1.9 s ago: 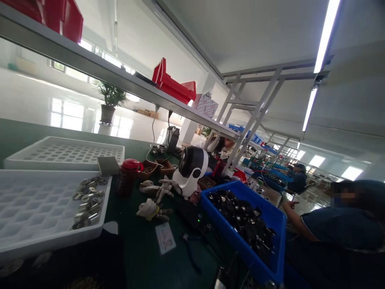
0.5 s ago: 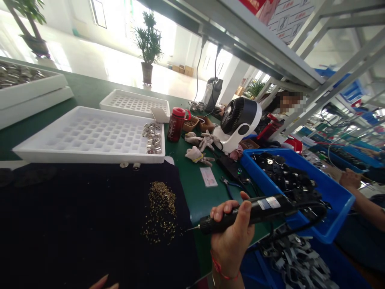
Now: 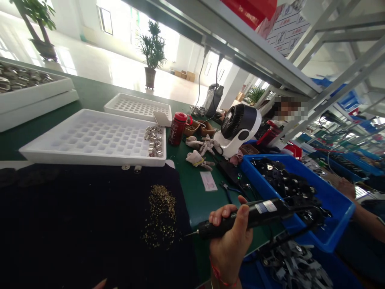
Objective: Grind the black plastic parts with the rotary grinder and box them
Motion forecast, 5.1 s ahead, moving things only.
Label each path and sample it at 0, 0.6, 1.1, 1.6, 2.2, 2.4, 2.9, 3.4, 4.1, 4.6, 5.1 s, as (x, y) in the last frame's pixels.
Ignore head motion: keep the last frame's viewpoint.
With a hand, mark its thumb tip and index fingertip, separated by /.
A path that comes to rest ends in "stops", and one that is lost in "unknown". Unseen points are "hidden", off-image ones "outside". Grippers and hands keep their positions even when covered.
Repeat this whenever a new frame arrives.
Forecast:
black electric rotary tool: (250, 217) (242, 275) outside outside outside outside outside outside outside outside outside
right hand: (244, 202)/(238, 197) (245, 272)/(224, 225) outside/(186, 240) outside/(179, 246) outside/(189, 247) outside/(201, 250) outside/(201, 254) outside/(199, 250) outside/(191, 247) outside/(187, 243) outside/(170, 263)

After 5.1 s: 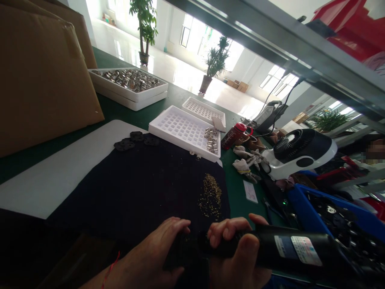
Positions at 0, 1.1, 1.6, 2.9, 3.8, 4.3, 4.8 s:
black electric rotary tool: (266, 246) (311, 272) (314, 258) (323, 270) (275, 273) hidden hidden
left hand: (172, 262)/(190, 225) (171, 262)/(190, 226) (169, 253)/(190, 228) (168, 257)/(192, 226) (175, 268)/(190, 237) (172, 268)/(185, 251) (173, 268)/(189, 236)
right hand: (252, 231)/(252, 216) (314, 262)/(301, 232) (306, 236)/(306, 230) (316, 250)/(309, 239) (278, 288)/(267, 247) unknown

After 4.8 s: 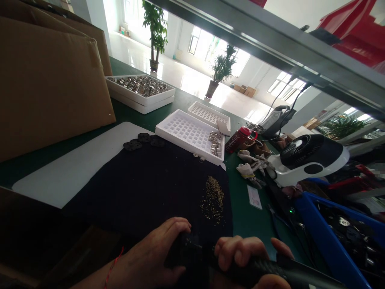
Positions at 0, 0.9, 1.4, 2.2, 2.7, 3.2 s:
black electric rotary tool: hidden (260, 244) (238, 233) (260, 255) (254, 251) (241, 247)

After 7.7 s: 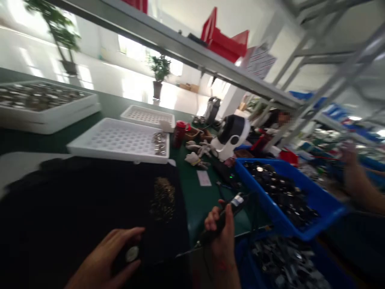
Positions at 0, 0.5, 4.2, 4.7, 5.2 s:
black plastic housing: hidden (124, 262) (123, 279) (123, 279) (125, 276)
flat black plastic cover: (77, 162) (77, 162) (130, 270) (130, 270) (133, 268)

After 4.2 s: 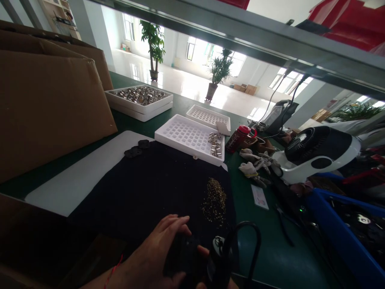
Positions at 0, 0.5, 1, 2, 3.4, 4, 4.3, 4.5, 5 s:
black electric rotary tool: hidden hidden hidden (314, 254) (256, 243) (250, 249) (321, 280) (324, 267) (306, 253)
left hand: (173, 266)/(188, 221) (176, 266)/(189, 223) (169, 261)/(190, 226) (170, 260)/(184, 227) (174, 265)/(192, 225) (176, 267)/(191, 228) (174, 263)/(191, 230) (171, 260)/(190, 229) (170, 258)/(189, 229)

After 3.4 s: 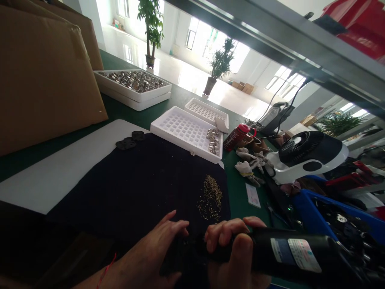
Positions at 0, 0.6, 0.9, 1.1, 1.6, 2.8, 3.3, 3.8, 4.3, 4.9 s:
black electric rotary tool: (262, 250) (256, 257) (322, 286) (320, 270) (303, 256) hidden hidden (257, 276) (253, 270) (293, 284)
left hand: (168, 264)/(189, 225) (170, 265)/(189, 228) (169, 262)/(188, 230) (165, 259)/(187, 228) (165, 257)/(186, 229) (172, 268)/(189, 227) (172, 269)/(189, 227) (174, 269)/(190, 228) (174, 270)/(189, 227) (171, 267)/(187, 225)
right hand: (245, 230)/(246, 220) (234, 233)/(239, 227) (301, 256)/(303, 241) (304, 241)/(304, 237) (290, 231)/(288, 226) unknown

